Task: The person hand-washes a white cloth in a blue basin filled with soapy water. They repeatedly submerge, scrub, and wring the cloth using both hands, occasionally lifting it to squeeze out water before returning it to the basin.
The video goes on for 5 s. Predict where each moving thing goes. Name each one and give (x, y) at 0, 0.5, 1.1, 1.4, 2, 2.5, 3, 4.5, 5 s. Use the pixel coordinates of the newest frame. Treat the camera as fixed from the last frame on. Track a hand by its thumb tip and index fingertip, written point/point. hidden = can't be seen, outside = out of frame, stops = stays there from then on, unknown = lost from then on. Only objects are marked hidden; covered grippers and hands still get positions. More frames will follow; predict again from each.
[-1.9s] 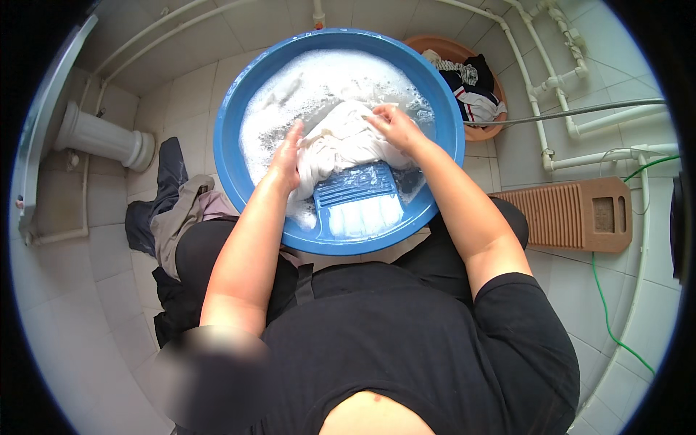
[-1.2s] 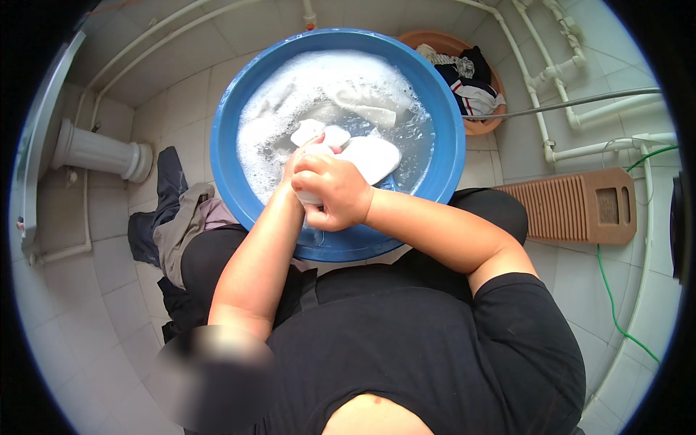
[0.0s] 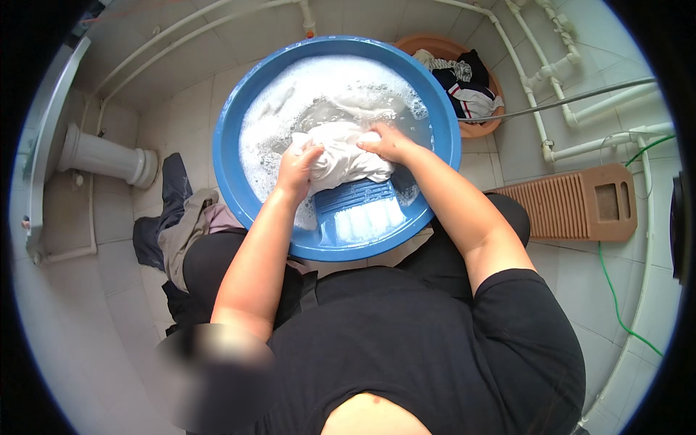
white cloth: (343, 156) (329, 155) (341, 152) (338, 151) (337, 154) (332, 136) (349, 140) (338, 148) (354, 125)
left hand: (320, 145)/(325, 137) (311, 142)/(334, 143) (305, 133)/(328, 128) (294, 135)/(312, 131) (315, 139)/(338, 140) (280, 116)/(297, 100) (335, 183)/(303, 146) (305, 163)/(295, 155) (317, 116)/(343, 93)
right hand: (365, 144)/(371, 130) (300, 212)/(305, 197) (366, 116)/(374, 101) (362, 137)/(364, 129) (323, 156)/(330, 158) (354, 119)/(363, 114) (373, 118)/(378, 114) (361, 148)/(368, 133) (380, 93)/(345, 106)

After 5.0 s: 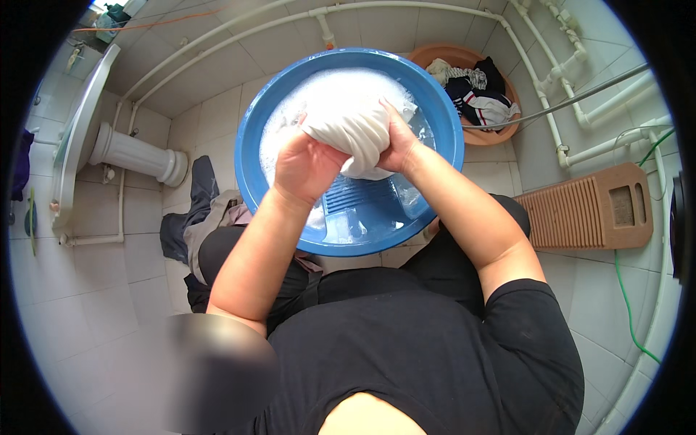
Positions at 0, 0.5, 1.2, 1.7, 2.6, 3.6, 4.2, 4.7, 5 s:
white cloth: (350, 130) (345, 161) (357, 188) (358, 179) (360, 190) (296, 151) (325, 164) (322, 158) (322, 158)
left hand: (308, 122)/(333, 101) (303, 140)/(323, 137) (343, 166)/(338, 165) (348, 172)/(345, 176) (351, 169)/(354, 172) (262, 133)/(293, 122) (300, 171)/(286, 160) (308, 174)/(308, 164) (311, 175)/(317, 167)
right hand: (378, 100)/(347, 114) (360, 131)/(336, 133) (350, 169)/(360, 172) (353, 178)/(361, 178) (355, 169)/(358, 178) (360, 171)/(367, 168) (353, 248)/(354, 246) (395, 289)/(398, 282) (397, 298)/(402, 293)

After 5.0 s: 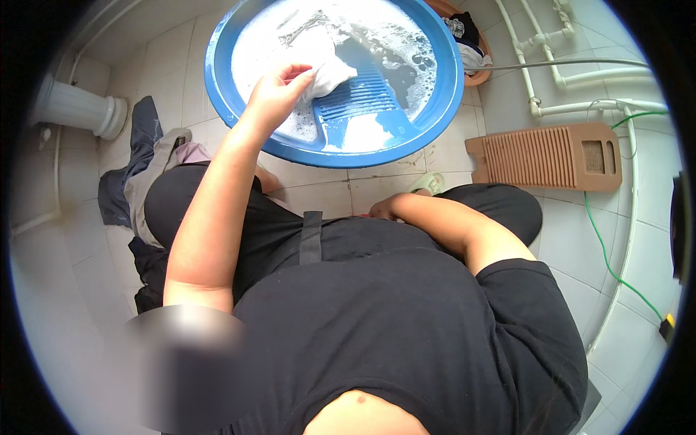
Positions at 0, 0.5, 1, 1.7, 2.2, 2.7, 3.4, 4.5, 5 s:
white cloth: (322, 63) (322, 63) (322, 63) (322, 63) (322, 63) (324, 60) (330, 78) (353, 72) (340, 82)
red plastic stool: hidden (358, 222) (339, 231) (375, 202) hidden hidden hidden hidden hidden
left hand: (311, 74)/(313, 70) (317, 195)/(314, 206) (315, 226)/(306, 235) (306, 191)/(301, 188) (304, 186)/(294, 194) (293, 69)/(285, 58) (304, 72)/(275, 60) (319, 53)/(343, 53) (307, 53)/(327, 58)
right hand: (375, 230)/(378, 225) (363, 219)/(376, 224) (350, 216)/(364, 216) (365, 190)/(376, 185) (383, 54)/(380, 76) (372, 41)/(362, 38) (380, 67)/(382, 58) (329, 73)/(333, 73) (356, 74)/(363, 67)

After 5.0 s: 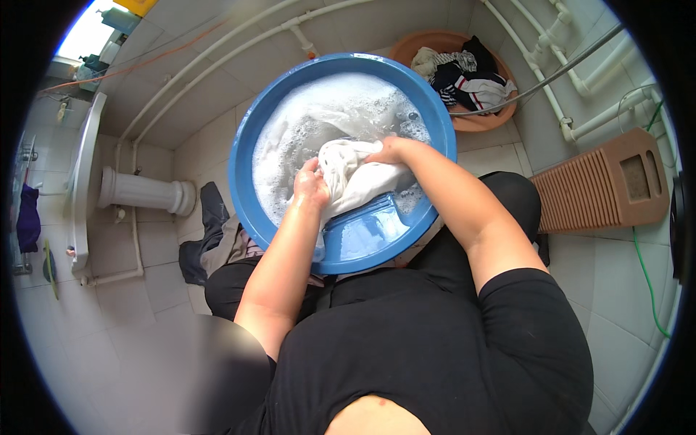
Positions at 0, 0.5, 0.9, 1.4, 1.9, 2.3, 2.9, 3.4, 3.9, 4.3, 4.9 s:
white cloth: (352, 174) (358, 173) (360, 177) (352, 164) (340, 157) (351, 162) (340, 168) (343, 158) (353, 152) (348, 163) (354, 170)
left hand: (313, 157)/(334, 154) (314, 154)/(333, 148) (319, 159)/(340, 160) (321, 171)/(310, 153) (289, 155)/(289, 148) (307, 152)/(324, 148) (315, 157)/(341, 151) (305, 152)/(324, 143) (308, 154)/(322, 148) (321, 154)/(343, 149) (313, 163)/(334, 156)
right hand: (364, 163)/(374, 149) (314, 210)/(312, 198) (317, 188)/(321, 183) (375, 142)/(378, 125) (359, 135)/(361, 130) (378, 150)/(381, 144) (330, 165)/(338, 167) (349, 129)/(366, 129) (315, 172)/(321, 161) (325, 169)/(332, 169) (309, 207)/(314, 204)

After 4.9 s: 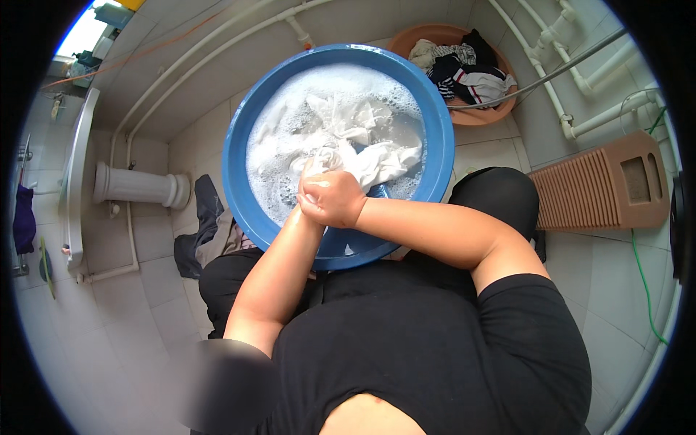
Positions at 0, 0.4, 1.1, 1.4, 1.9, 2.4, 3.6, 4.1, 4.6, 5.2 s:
white cloth: (350, 161) (333, 170) (332, 161) (333, 163) (332, 162) (341, 154) (342, 159) (335, 154) (334, 171) (296, 146)
left hand: (308, 154)/(330, 147) (299, 173)/(296, 172) (285, 146)/(312, 132) (300, 144)/(335, 137) (321, 152)/(344, 149) (294, 148)/(323, 136) (319, 150)/(349, 140) (292, 154)/(326, 138) (299, 151)/(329, 146) (234, 131)/(259, 113)
right hand: (303, 199)/(309, 197) (346, 149)/(359, 143) (365, 160)/(375, 146) (328, 165)/(326, 147) (322, 166)/(328, 168) (365, 127)/(376, 129) (349, 137)/(356, 130) (343, 144)/(351, 132) (331, 130)/(347, 121) (355, 101)/(342, 104)

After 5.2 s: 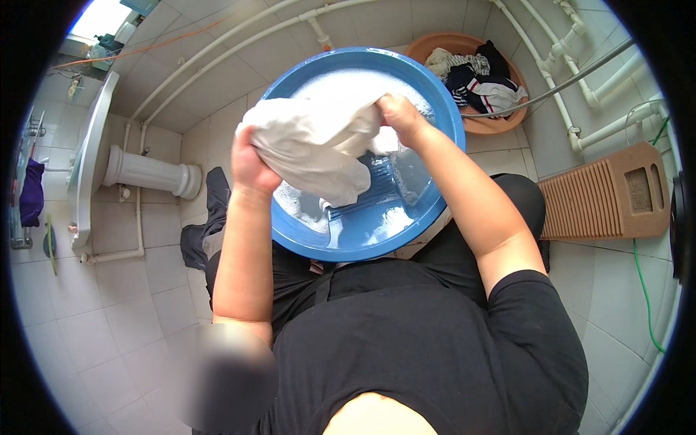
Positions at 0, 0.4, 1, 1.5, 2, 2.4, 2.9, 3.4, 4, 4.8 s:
white cloth: (313, 141) (350, 160) (351, 165) (331, 162) (321, 161) (317, 167) (335, 159) (322, 159) (329, 160) (305, 174)
left hand: (256, 122)/(281, 107) (356, 167)/(349, 139) (311, 155)/(335, 148) (305, 163)/(308, 157) (297, 154)/(312, 147) (310, 159)/(322, 152) (308, 161)/(313, 158) (295, 156)/(316, 149) (293, 153)/(302, 149) (258, 149)/(281, 134)
right hand: (372, 102)/(359, 105) (343, 137)/(333, 131) (369, 134)/(376, 137) (345, 154)/(345, 134) (325, 150)/(315, 146) (300, 188)/(306, 179) (342, 145)/(355, 140) (291, 192)/(299, 189) (327, 122)/(341, 127) (332, 166)/(335, 160)

